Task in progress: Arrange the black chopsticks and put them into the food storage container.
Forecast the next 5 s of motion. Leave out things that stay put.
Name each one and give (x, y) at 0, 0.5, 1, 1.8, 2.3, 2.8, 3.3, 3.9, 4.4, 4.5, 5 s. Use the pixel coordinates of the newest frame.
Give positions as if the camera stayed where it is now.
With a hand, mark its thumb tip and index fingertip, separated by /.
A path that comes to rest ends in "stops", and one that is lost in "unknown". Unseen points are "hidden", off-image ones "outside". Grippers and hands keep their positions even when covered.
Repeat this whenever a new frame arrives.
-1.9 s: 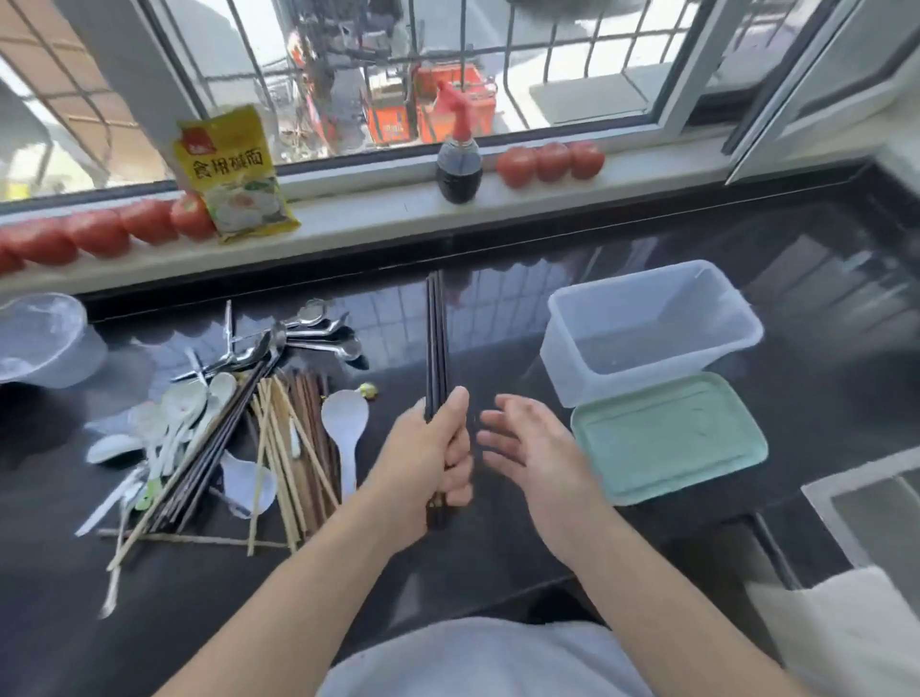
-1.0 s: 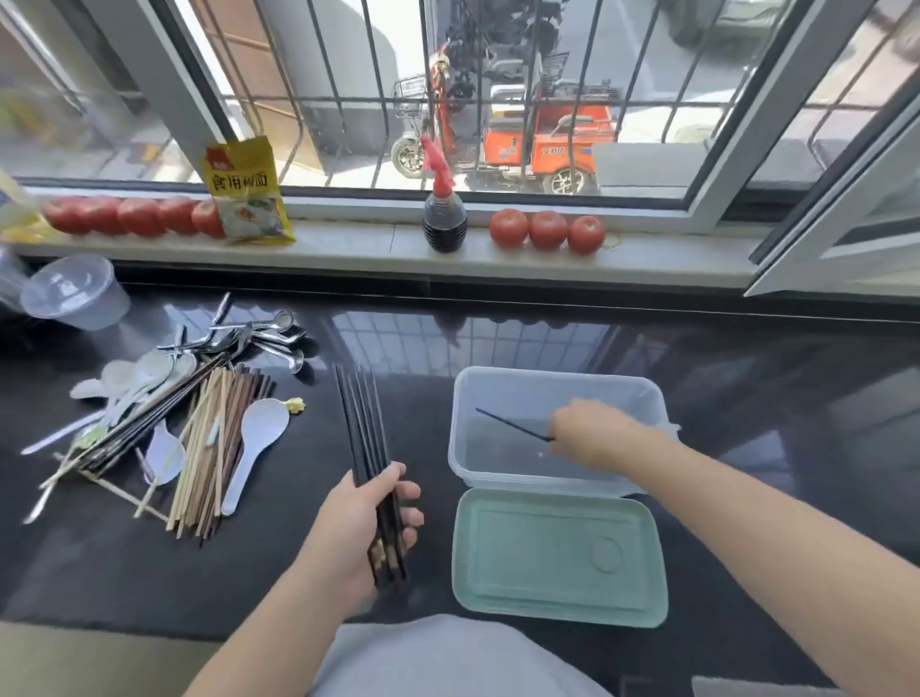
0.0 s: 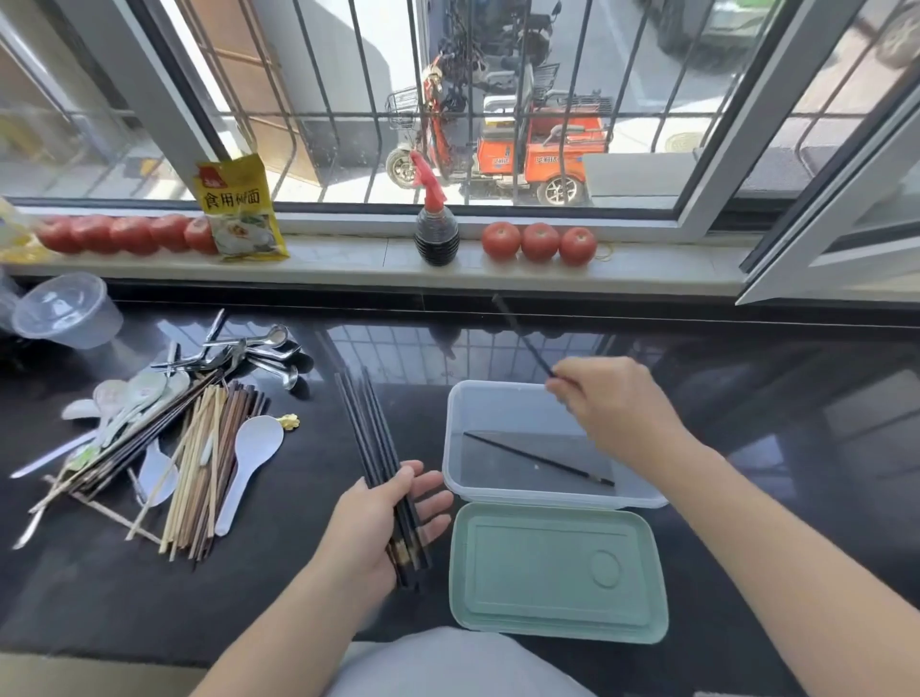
bunch of black chopsticks: (385, 481) (383, 488) (452, 476) (398, 480) (432, 473) (391, 492) (448, 477) (393, 495) (446, 470) (458, 475) (373, 487)
black chopstick: (552, 375) (534, 459) hidden hidden hidden hidden hidden hidden hidden hidden hidden
black chopstick: hidden hidden (484, 447) (527, 456) hidden hidden hidden hidden hidden hidden hidden
black chopstick: hidden hidden hidden hidden (610, 344) (531, 458) hidden hidden hidden hidden hidden
black chopstick: hidden hidden hidden hidden hidden hidden (477, 461) (527, 457) hidden hidden hidden
black chopstick: hidden hidden hidden hidden hidden hidden hidden hidden (459, 466) (474, 469) (531, 442)
left hand: (412, 470)/(423, 471) (404, 484)/(421, 477) (478, 487)/(495, 484) (425, 472)/(444, 472) (461, 481)/(476, 478) (412, 477)/(417, 476) (484, 488)/(496, 497) (411, 474)/(427, 480) (472, 471)/(488, 482) (489, 483)/(507, 495) (389, 469)/(410, 472)
right hand: (557, 375)/(568, 394) (535, 444)/(553, 451) (477, 453)/(477, 457) (515, 430)/(527, 451) (592, 361)/(578, 370) (539, 462)/(548, 456) (473, 465)/(464, 481) (529, 461)/(542, 454) (459, 477)/(448, 489) (473, 481)/(455, 484) (541, 442)/(559, 449)

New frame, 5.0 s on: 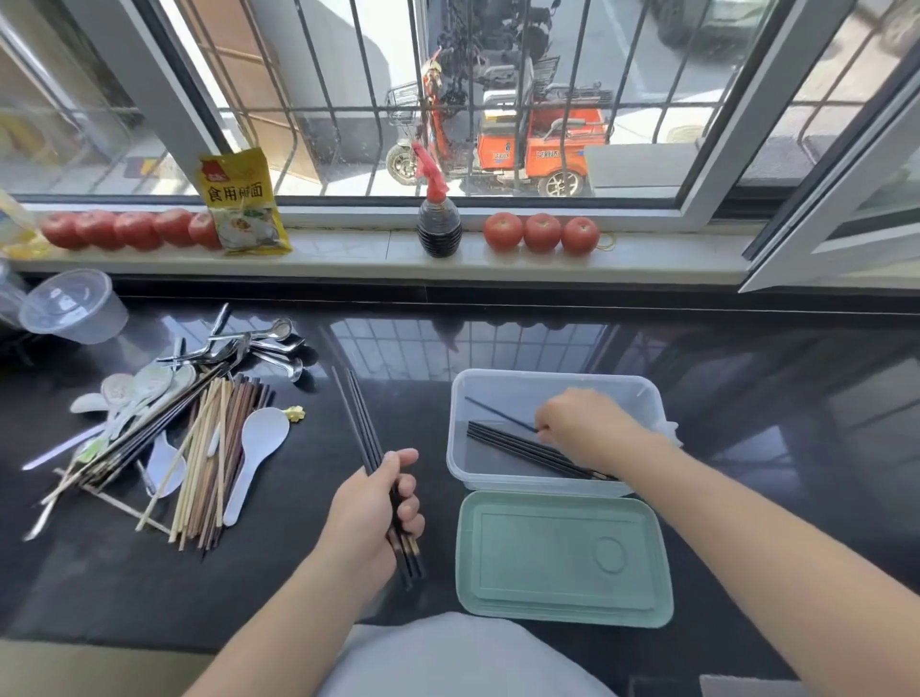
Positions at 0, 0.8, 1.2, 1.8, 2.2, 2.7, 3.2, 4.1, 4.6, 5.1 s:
bunch of black chopsticks: (379, 474) (459, 469) (400, 486) (444, 469) (430, 470) (391, 475) (472, 473) (528, 450) stops
black chopstick: hidden (502, 451) (539, 426) hidden hidden hidden hidden hidden hidden hidden
black chopstick: hidden hidden hidden (457, 448) (585, 377) (533, 446) hidden hidden hidden hidden
black chopstick: hidden hidden hidden hidden hidden hidden (480, 461) (531, 446) hidden hidden
black chopstick: hidden hidden hidden hidden hidden hidden hidden (413, 462) (597, 395) (540, 446)
left hand: (395, 456)/(416, 460) (487, 466)/(512, 482) (420, 458)/(433, 459) (461, 458)/(475, 471) (448, 455)/(473, 463) (401, 452)/(421, 448) (496, 474)/(513, 496) (419, 460)/(444, 462) (438, 460)/(455, 457) (395, 483)/(410, 470)
right hand: (546, 429)/(563, 437) (505, 425)/(493, 449) (543, 424)/(560, 433) (470, 451)/(464, 466) (580, 375)/(572, 375) (546, 441)/(546, 440) (479, 465)/(465, 476) (510, 425)/(515, 430) (604, 413)/(592, 423) (571, 439)/(568, 442)

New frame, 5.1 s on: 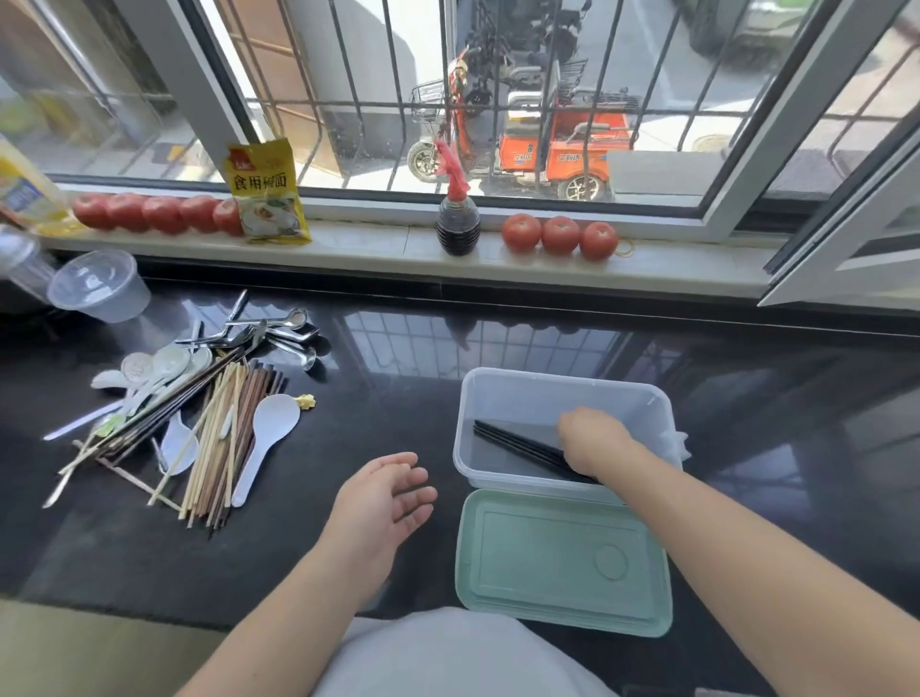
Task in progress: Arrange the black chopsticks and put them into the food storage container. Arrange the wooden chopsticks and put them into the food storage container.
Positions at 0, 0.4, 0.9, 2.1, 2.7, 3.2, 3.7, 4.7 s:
second bunch of black chopsticks: (167, 404) (167, 404) (167, 404) (167, 404) (167, 404) outside (74, 477) (12, 483)
left hand: (401, 475)/(416, 463) (351, 507)/(371, 494) (58, 518)/(75, 512) outside outside/(25, 445) outside outside/(7, 453) outside
right hand: (578, 444)/(575, 446) (395, 485)/(380, 497) (186, 485)/(178, 506) (144, 452)/(159, 431) (48, 484)/(34, 506) (134, 429)/(121, 437) (9, 506)/outside (78, 462)/(68, 467)

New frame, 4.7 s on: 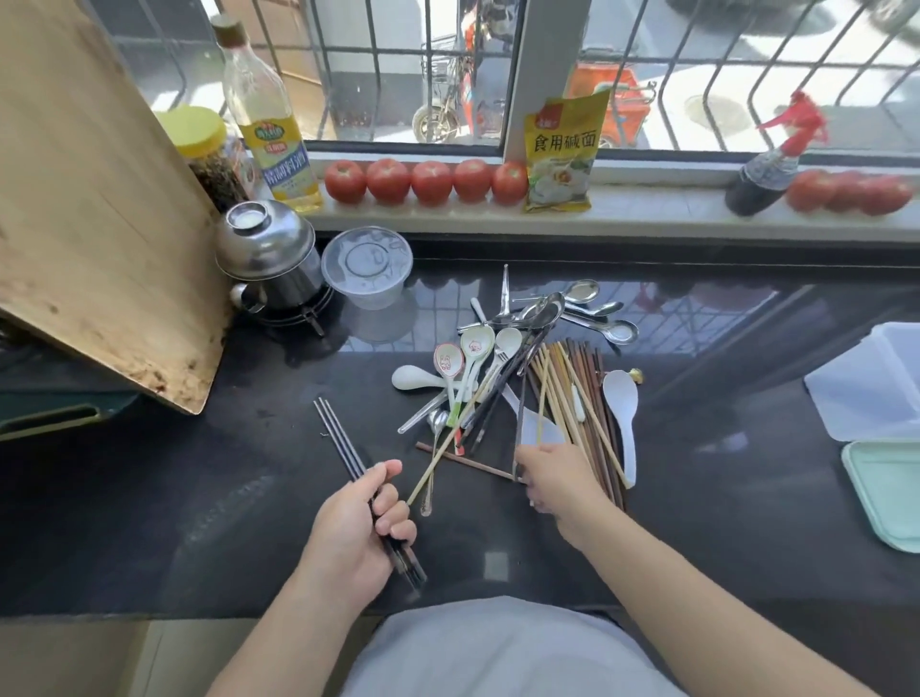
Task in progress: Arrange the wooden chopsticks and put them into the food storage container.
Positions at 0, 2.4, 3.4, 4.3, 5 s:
second bunch of black chopsticks: (369, 493) (354, 532) (362, 533) (399, 512) (409, 500)
light wooden chopstick: hidden hidden (538, 428) (411, 505) (421, 498)
left hand: (386, 468)/(401, 470) (354, 508)/(376, 495) (367, 497)/(374, 518) (410, 468)/(415, 495) (436, 469)/(447, 479)
right hand: (521, 459)/(535, 464) (488, 434)/(490, 444) (535, 460)/(552, 479) (604, 455)/(617, 466) (609, 445)/(604, 425)

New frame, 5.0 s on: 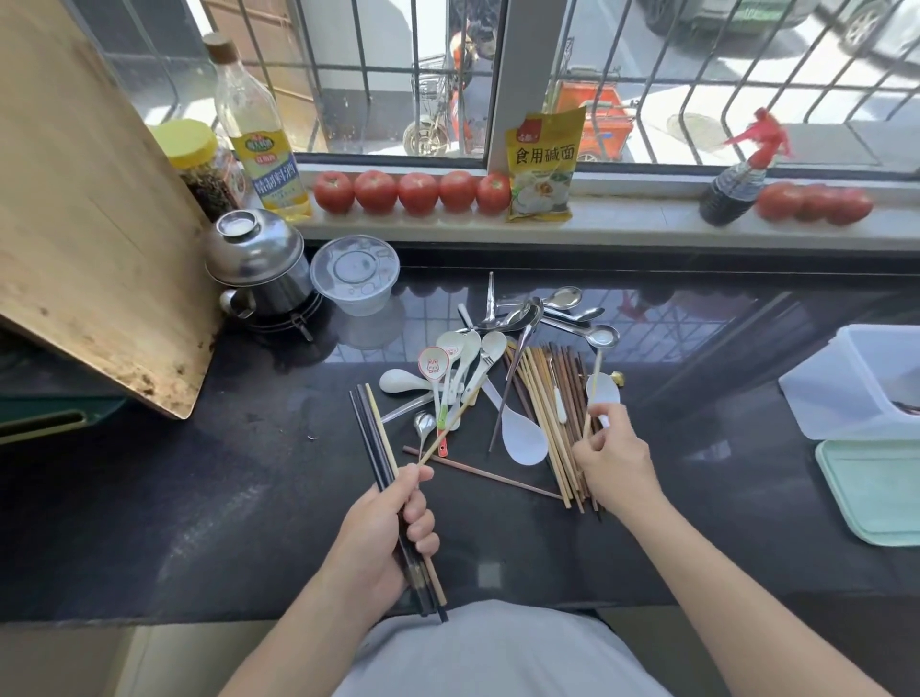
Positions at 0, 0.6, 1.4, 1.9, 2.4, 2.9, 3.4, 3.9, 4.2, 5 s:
second bunch of black chopsticks: (395, 503) (433, 482) (402, 458) (394, 455) (410, 452) (390, 471) (401, 468) (389, 467) (403, 457) (419, 494)
bunch of light wooden chopsticks: (549, 424) (453, 479) (417, 468) (412, 455) (435, 449) (409, 471) (418, 470) (409, 466) (421, 459) (434, 492)
light wooden chopstick: (405, 496) (447, 478) hidden hidden hidden hidden hidden hidden hidden hidden
light wooden chopstick: (589, 410) (462, 471) hidden hidden hidden hidden hidden hidden hidden hidden
light wooden chopstick: hidden hidden (485, 406) (441, 464) (439, 439) hidden hidden hidden hidden hidden
light wooden chopstick: hidden hidden hidden hidden hidden hidden (545, 420) (565, 374) (545, 439) hidden
left hand: (420, 467)/(431, 477) (463, 463)/(484, 465) (427, 450)/(444, 451) (418, 432)/(436, 421) (448, 437)/(465, 420) (422, 448)/(430, 440) (431, 447)/(440, 442) (420, 449)/(431, 441) (432, 444)/(446, 441) (451, 492)/(456, 474)
right hand: (589, 443)/(584, 424) (450, 389)/(454, 424) (525, 324)/(522, 354) (464, 486)/(465, 484) (470, 517)/(470, 524) (559, 454)/(574, 462) (556, 463)/(568, 465) (574, 410)/(553, 393) (570, 349)/(550, 376) (559, 476)/(572, 479)

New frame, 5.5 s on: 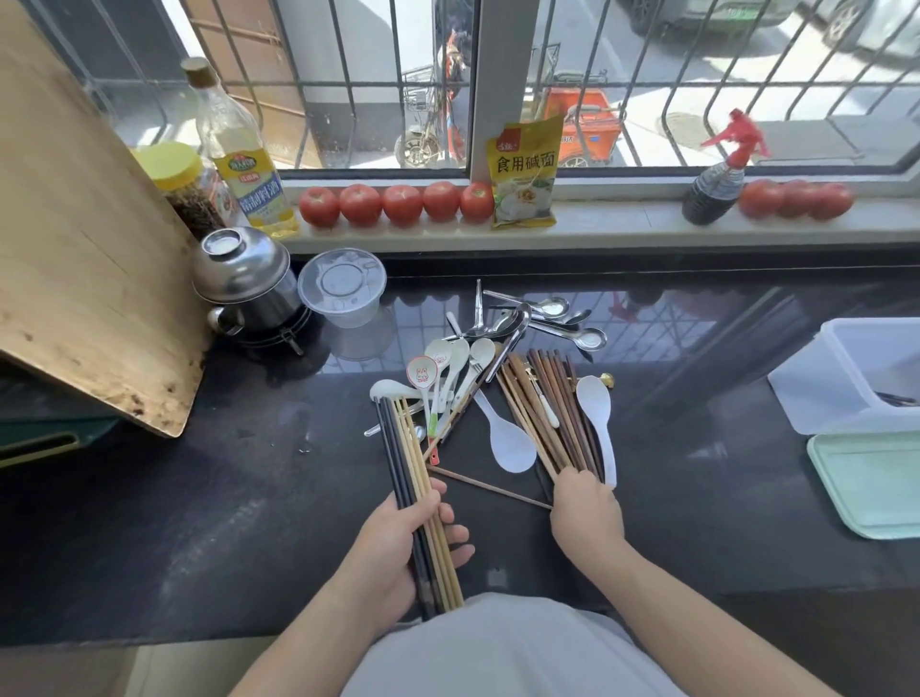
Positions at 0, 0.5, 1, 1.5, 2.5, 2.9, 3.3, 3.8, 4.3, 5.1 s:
second bunch of black chopsticks: (410, 510) (386, 508) (374, 506) (386, 506) (401, 472) (382, 501) (396, 503) (404, 503) (406, 494) (451, 475)
bunch of light wooden chopsticks: (428, 506) (406, 502) (393, 501) (403, 498) (418, 461) (407, 495) (421, 500) (428, 501) (426, 490) (476, 476)
light wooden chopstick: (529, 431) (521, 449) hidden hidden hidden hidden hidden hidden hidden hidden
light wooden chopstick: hidden hidden hidden hidden hidden hidden (555, 434) (590, 399) (579, 459) (495, 461)
left hand: (439, 495)/(448, 491) (411, 488)/(423, 479) (402, 486)/(409, 481) (414, 485)/(420, 478) (431, 458)/(435, 440) (418, 488)/(414, 465) (430, 496)/(429, 471) (436, 495)/(436, 470) (436, 485)/(445, 463) (484, 482)/(491, 466)
right hand: (572, 498)/(563, 491) (541, 496)/(531, 501) (534, 480)/(546, 497) (556, 478)/(562, 485) (468, 515)/(475, 539) (582, 463)/(577, 469) (582, 461)/(579, 471) (593, 441)/(570, 434) (641, 339)/(618, 371) (502, 333)/(499, 367)

